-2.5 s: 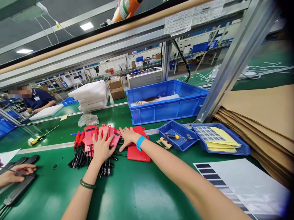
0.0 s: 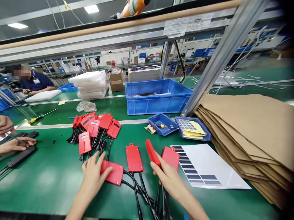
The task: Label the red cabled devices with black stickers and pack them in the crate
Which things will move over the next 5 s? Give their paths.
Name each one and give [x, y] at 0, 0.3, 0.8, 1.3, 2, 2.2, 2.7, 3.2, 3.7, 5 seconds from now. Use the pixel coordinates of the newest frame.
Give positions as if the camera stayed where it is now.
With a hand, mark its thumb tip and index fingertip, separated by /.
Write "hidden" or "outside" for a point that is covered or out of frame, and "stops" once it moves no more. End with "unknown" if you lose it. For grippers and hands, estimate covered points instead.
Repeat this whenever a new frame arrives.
red cabled device: [112, 173] [114, 173] [110, 181] [114, 175] [113, 174] [113, 174] [113, 174] [113, 174] [113, 174] [120, 173]
red cabled device: [134, 158] [134, 158] [134, 158] [134, 158] [135, 166] [133, 167] [133, 167] [133, 167] [133, 165] [135, 169]
red cabled device: [151, 160] [150, 160] [154, 165] [154, 165] [154, 165] [159, 170] [151, 171] [155, 172] [151, 169] [152, 176]
red cabled device: [170, 159] [170, 159] [169, 161] [168, 160] [170, 167] [170, 168] [170, 167] [173, 171] [170, 173] [170, 177]
left hand: [108, 164]/[106, 153] [120, 176]/[115, 156] [105, 194]/[118, 178] [124, 178]/[124, 151] [134, 193]/[140, 165] [160, 210]/[159, 175] [169, 206]/[162, 182] [151, 188]/[152, 172] [133, 180]/[130, 163] [141, 195]/[135, 164]

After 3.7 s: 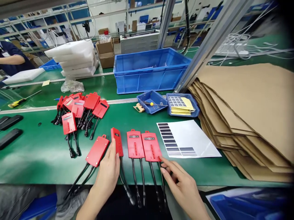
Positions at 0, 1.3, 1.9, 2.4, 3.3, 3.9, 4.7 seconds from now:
red cabled device: [97, 151] [105, 149] [103, 156] stops
red cabled device: [117, 142] [120, 145] [119, 156] stops
red cabled device: [135, 144] [135, 150] [135, 155] [135, 155] [133, 154] stops
red cabled device: [151, 147] [148, 149] [146, 155] [144, 153] [156, 161] stops
white sheet of black stickers: [186, 139] [186, 139] [186, 139] [186, 139] [186, 139] [188, 136] [137, 149]
left hand: [118, 154]/[116, 140] [125, 164]/[122, 140] [95, 164]/[103, 157] [99, 163]/[105, 167] [115, 161]/[125, 161] [125, 180]/[138, 183] [121, 161]/[103, 141]
right hand: [163, 168]/[159, 158] [139, 174]/[134, 155] [155, 174]/[150, 159] [154, 165]/[150, 164] [163, 156]/[159, 152] [208, 150]/[207, 154] [138, 178]/[139, 186]

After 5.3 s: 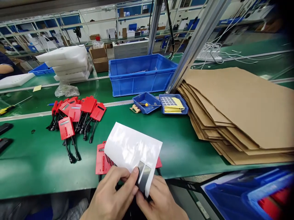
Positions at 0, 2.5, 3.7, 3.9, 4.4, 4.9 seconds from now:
white sheet of black stickers: [133, 153] [157, 151] [169, 137] [169, 137] [167, 135] [169, 142]
black rectangular sticker: [140, 172] [105, 150] hidden hidden [104, 149] [104, 149]
black rectangular sticker: [145, 177] [169, 165] [119, 148] stops
left hand: [131, 185]/[138, 169] [106, 164]/[114, 151] [113, 152]/[118, 150] [112, 152]/[117, 149] [111, 160]/[120, 146] [139, 165]/[135, 153]
right hand: [141, 187]/[131, 180] [153, 178]/[151, 179] [165, 152]/[165, 145] [164, 151]/[165, 143] [163, 153]/[160, 148] unknown

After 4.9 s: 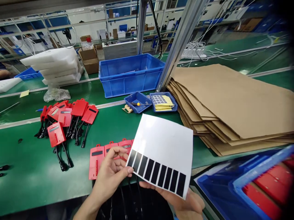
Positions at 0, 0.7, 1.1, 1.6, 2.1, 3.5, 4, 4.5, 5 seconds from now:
white sheet of black stickers: [160, 141] [162, 153] [186, 148] [185, 148] [182, 146] hidden [107, 111] stops
black rectangular sticker: [131, 159] [123, 152] [127, 147] [127, 148] [127, 147] hidden [125, 147] stops
black rectangular sticker: hidden [144, 157] [157, 138] [153, 140] [150, 140] [130, 147] [96, 129] [128, 142] [139, 144]
left hand: [131, 166]/[128, 154] [120, 154]/[124, 157] [120, 150]/[123, 145] [120, 152]/[124, 147] [120, 151]/[124, 147] [127, 150]/[132, 153] [93, 135]/[96, 133] [121, 145]/[127, 143] [134, 146]/[137, 145]

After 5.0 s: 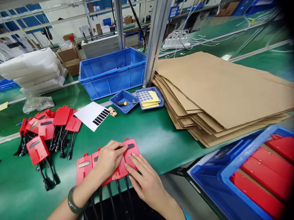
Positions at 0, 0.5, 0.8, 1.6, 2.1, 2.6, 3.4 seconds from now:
red cabled device: [132, 156] [132, 156] [131, 156] [135, 148] [133, 158] [134, 147] [136, 146]
black rectangular sticker: [130, 146] [130, 146] [130, 146] [136, 147] [132, 151] [132, 138] [132, 139]
left hand: [124, 149]/[128, 147] [124, 151]/[127, 147] [125, 151]/[129, 145] [130, 146]/[133, 136] [125, 152]/[128, 141] [100, 159]/[102, 150] [112, 171]/[108, 153]
right hand: [134, 174]/[125, 166] [134, 176]/[124, 165] [137, 160]/[130, 150] unknown

